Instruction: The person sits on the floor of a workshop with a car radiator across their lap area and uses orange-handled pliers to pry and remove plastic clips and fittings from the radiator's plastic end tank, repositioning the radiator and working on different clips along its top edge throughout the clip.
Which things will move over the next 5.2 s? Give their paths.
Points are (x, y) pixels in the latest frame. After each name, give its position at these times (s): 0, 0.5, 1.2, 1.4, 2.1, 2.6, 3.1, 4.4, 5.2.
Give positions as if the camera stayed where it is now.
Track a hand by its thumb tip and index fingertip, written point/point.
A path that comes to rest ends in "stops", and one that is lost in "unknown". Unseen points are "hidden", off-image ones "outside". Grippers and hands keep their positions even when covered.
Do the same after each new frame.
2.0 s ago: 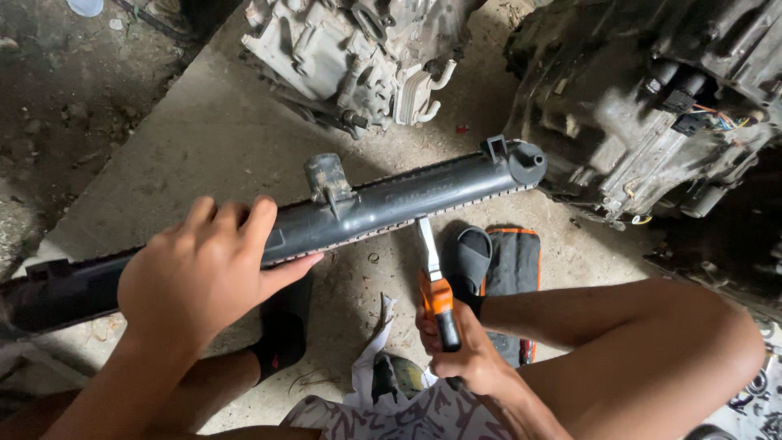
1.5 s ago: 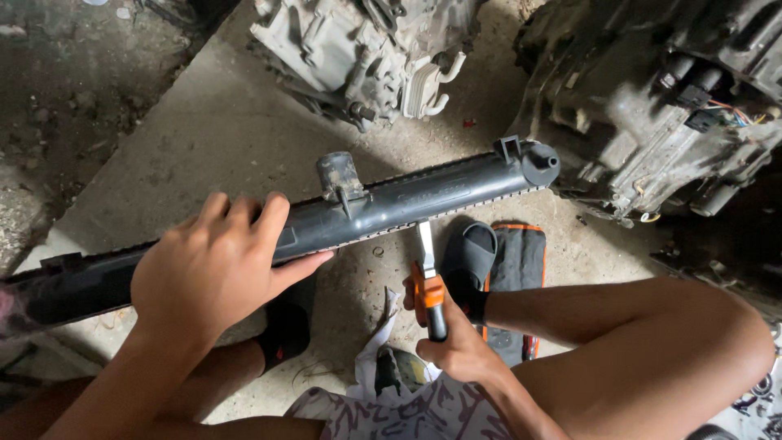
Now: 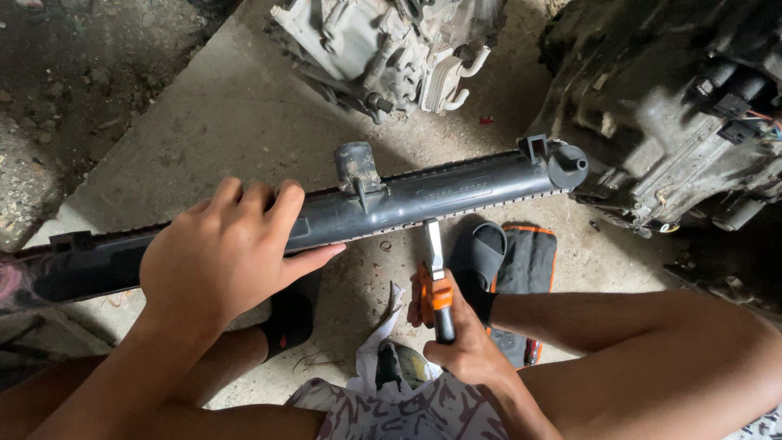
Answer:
car radiator with black plastic tank: (305, 225) (310, 223) (312, 225) (312, 225) (322, 221) (304, 202) (287, 218) (273, 211) (318, 191)
orange-handled pliers: (439, 287) (441, 285) (457, 281) (453, 280) (450, 283) (418, 311) (396, 324) (50, 319) (53, 202)
left hand: (330, 251)/(273, 208) (329, 250)/(274, 208) (337, 246)/(282, 204) (336, 249)/(277, 205) (338, 240)/(291, 198) (332, 237)/(281, 168) (405, 386)/(349, 287) outside outside/(15, 123)
right hand: (431, 353)/(419, 275) (428, 344)/(414, 292) (446, 347)/(435, 294) (440, 340)/(434, 307) (433, 353)/(425, 299) (416, 370)/(415, 336) (432, 396)/(421, 320) (343, 232)/(407, 176) (397, 223)/(460, 176)

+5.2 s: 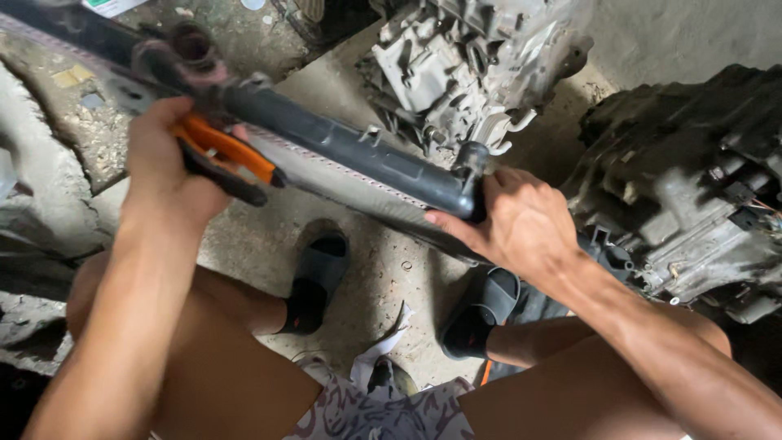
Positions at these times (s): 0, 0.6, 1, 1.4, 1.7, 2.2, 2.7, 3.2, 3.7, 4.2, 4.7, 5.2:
car radiator with black plastic tank: (391, 169) (404, 156) (413, 148) (410, 153) (410, 154) (414, 154) (411, 154) (411, 149) stops
orange-handled pliers: (202, 141) (238, 143) (313, 281) (394, 331) (400, 310) (411, 324) (424, 288) (438, 273) (439, 269) (433, 271) (426, 272) (418, 269)
left hand: (184, 85)/(203, 84) (254, 127)/(249, 111) (325, 295)/(337, 275) (403, 346)/(408, 325) (408, 359)/(407, 307) (393, 392)/(432, 309) (420, 324)/(424, 258) (428, 307)/(437, 240) (433, 306)/(436, 236) (431, 305)/(438, 260) (428, 297)/(439, 270) (412, 292)/(425, 282)
right hand: (435, 223)/(495, 200) (474, 212)/(503, 204) (488, 201)/(496, 167) (497, 170)/(499, 171) (483, 200)/(498, 184) (478, 200)/(499, 185) (480, 201)/(501, 190) (477, 200)/(501, 187) (478, 202)/(500, 191) (477, 202)/(497, 188) (477, 203)/(497, 191) (472, 200)/(488, 189)

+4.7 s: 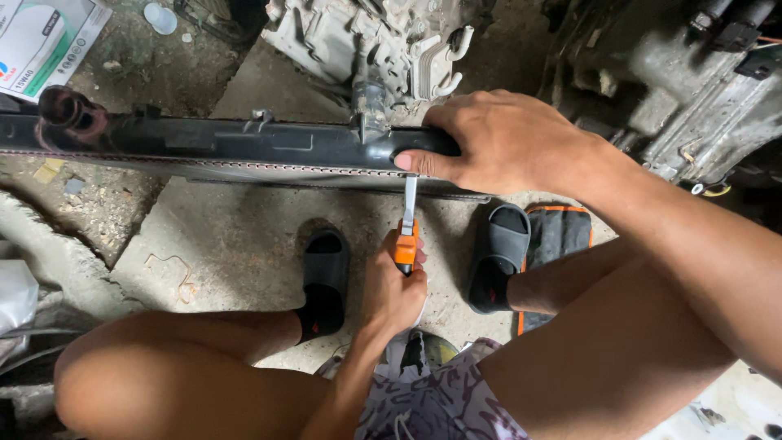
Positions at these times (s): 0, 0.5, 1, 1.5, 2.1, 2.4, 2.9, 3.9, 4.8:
car radiator with black plastic tank: (293, 145) (289, 145) (291, 152) (300, 145) (292, 151) (294, 151) (282, 149) (289, 156) (300, 167)
orange-handled pliers: (406, 246) (396, 245) (398, 270) (386, 304) (332, 233) (328, 178) (320, 148) (334, 198) (409, 269)
left hand: (416, 271)/(418, 240) (398, 271)/(408, 256) (408, 301)/(419, 273) (407, 354)/(408, 319) (346, 287)/(294, 211) (337, 246)/(327, 148) (336, 220)/(287, 111) (361, 259)/(307, 195) (419, 324)/(404, 247)
right hand: (400, 170)/(438, 139) (394, 168)/(426, 141) (390, 177)/(428, 152) (425, 162)/(455, 146) (423, 171)/(464, 149) (423, 173)/(467, 157) (420, 175)/(465, 158) (402, 150)/(432, 143) (391, 142)/(427, 162)

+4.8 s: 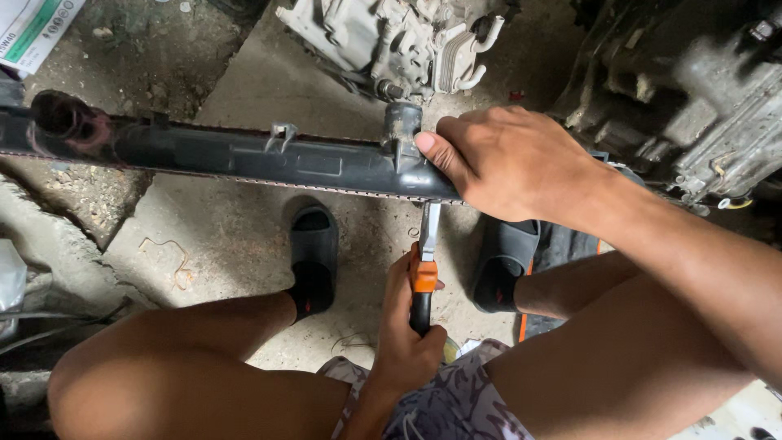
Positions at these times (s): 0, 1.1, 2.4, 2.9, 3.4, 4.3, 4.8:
orange-handled pliers: (424, 273) (422, 274) (415, 273) (414, 278) (405, 276) (406, 268) (401, 274)
left hand: (432, 329)/(420, 249) (427, 327)/(425, 317) (419, 322)/(425, 312) (421, 326)/(426, 316) (410, 326)/(428, 306) (415, 307)/(417, 304) (411, 322)/(413, 317)

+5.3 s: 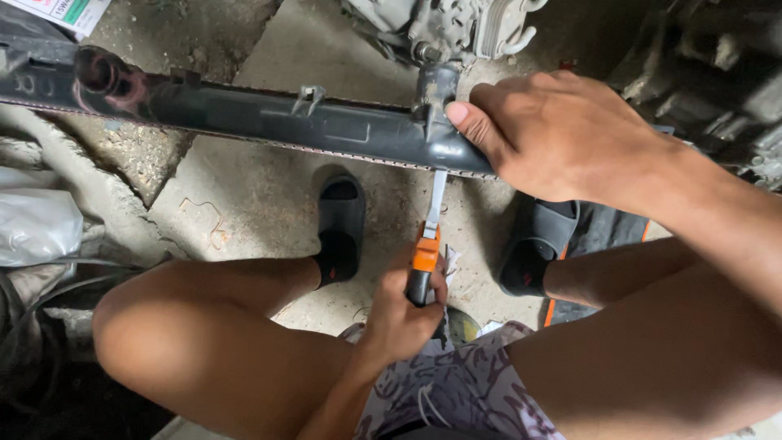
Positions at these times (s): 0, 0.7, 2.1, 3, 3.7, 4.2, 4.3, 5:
left hand: (434, 307)/(440, 298) (431, 292)/(443, 279) (427, 296)/(430, 296) (427, 308)/(440, 298) (431, 284)/(439, 275) (430, 276)/(434, 263) (429, 273)/(439, 256) (421, 286)/(446, 236)

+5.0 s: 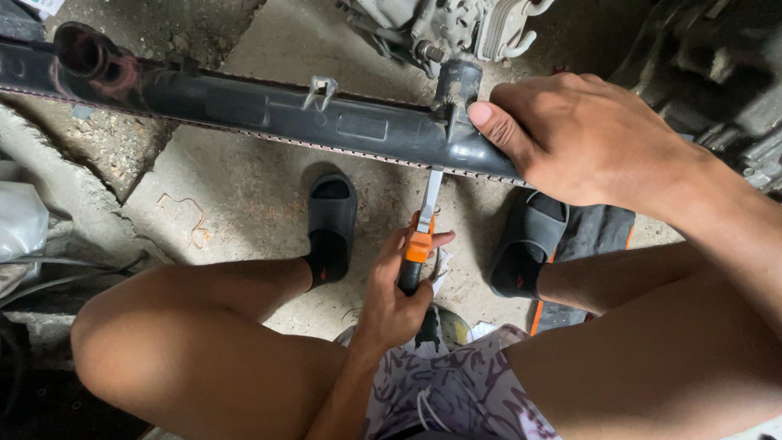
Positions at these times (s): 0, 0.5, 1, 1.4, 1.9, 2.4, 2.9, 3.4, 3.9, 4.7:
orange-handled pliers: (418, 243) (416, 243) (416, 243) (417, 244) (411, 247) (399, 250) (410, 249) (418, 254) (413, 240) (411, 233)
left hand: (420, 287)/(446, 237) (428, 278)/(418, 239) (421, 286)/(413, 238) (422, 291)/(425, 249) (417, 289)/(421, 244) (396, 308)/(405, 287) (413, 309)/(423, 270) (417, 309)/(426, 248) (414, 284)/(403, 215) (414, 278)/(414, 221)
right hand: (473, 111)/(515, 149) (470, 118)/(508, 150) (477, 114)/(516, 152) (473, 114)/(510, 150) (464, 117)/(498, 147) (463, 120)/(502, 146) (462, 118)/(500, 142) (471, 108)/(498, 129) (467, 111)/(503, 140) (475, 113)/(504, 142)

